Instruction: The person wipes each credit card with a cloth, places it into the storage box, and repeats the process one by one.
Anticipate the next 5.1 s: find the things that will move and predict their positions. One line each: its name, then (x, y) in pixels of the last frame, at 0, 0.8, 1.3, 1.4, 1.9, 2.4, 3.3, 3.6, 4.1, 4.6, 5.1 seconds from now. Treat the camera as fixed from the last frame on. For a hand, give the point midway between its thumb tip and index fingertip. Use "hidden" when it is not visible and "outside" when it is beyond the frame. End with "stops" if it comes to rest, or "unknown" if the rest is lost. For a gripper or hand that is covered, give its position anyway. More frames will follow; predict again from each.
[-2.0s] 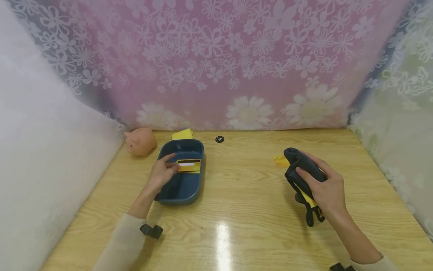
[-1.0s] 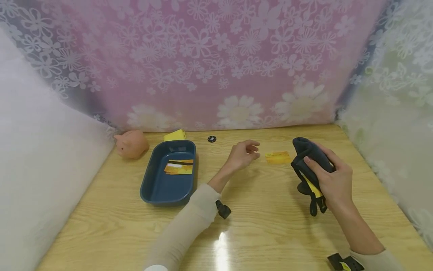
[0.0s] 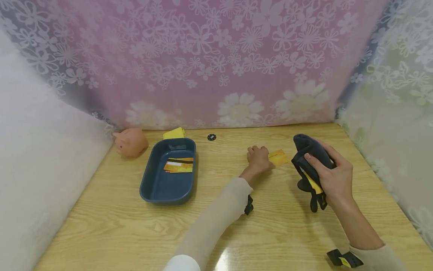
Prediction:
dark grey and yellow cloth: (311, 164) (296, 165) (276, 168) (272, 169) (246, 176) (253, 176) (275, 170) (252, 177) (248, 177) (269, 173) (284, 168)
yellow credit card: (277, 158) (253, 149) (235, 150) (234, 152) (242, 152) (241, 157) (237, 155) (239, 156) (240, 154) (239, 160) (236, 158)
left hand: (276, 162) (256, 154) (236, 148) (235, 149) (235, 157) (239, 162) (235, 156) stops
right hand: (313, 147) (298, 148) (277, 149) (272, 150) (244, 160) (250, 161) (274, 152) (251, 162) (245, 163) (269, 156) (283, 151)

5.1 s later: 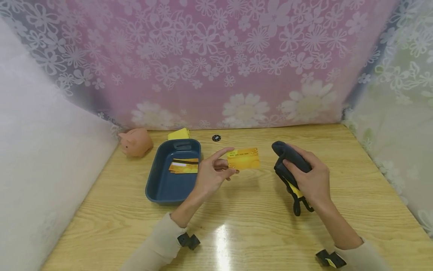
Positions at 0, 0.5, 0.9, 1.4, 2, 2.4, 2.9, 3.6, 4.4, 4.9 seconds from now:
dark grey and yellow cloth: (291, 169) (254, 180) (252, 179) (275, 178) (290, 175) (290, 174) (288, 173) (252, 179) (290, 171) (276, 173)
yellow credit card: (244, 159) (247, 155) (248, 157) (245, 165) (245, 159) (241, 173) (248, 165) (251, 156) (248, 161) (247, 161)
right hand: (290, 153) (251, 165) (248, 166) (274, 163) (289, 157) (290, 156) (288, 155) (250, 163) (288, 154) (275, 156)

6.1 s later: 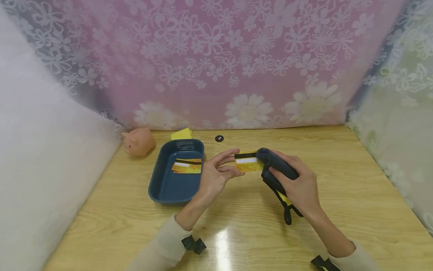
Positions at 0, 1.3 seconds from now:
dark grey and yellow cloth: (277, 176) (256, 179)
yellow credit card: (250, 163) (253, 154)
right hand: (276, 160) (254, 165)

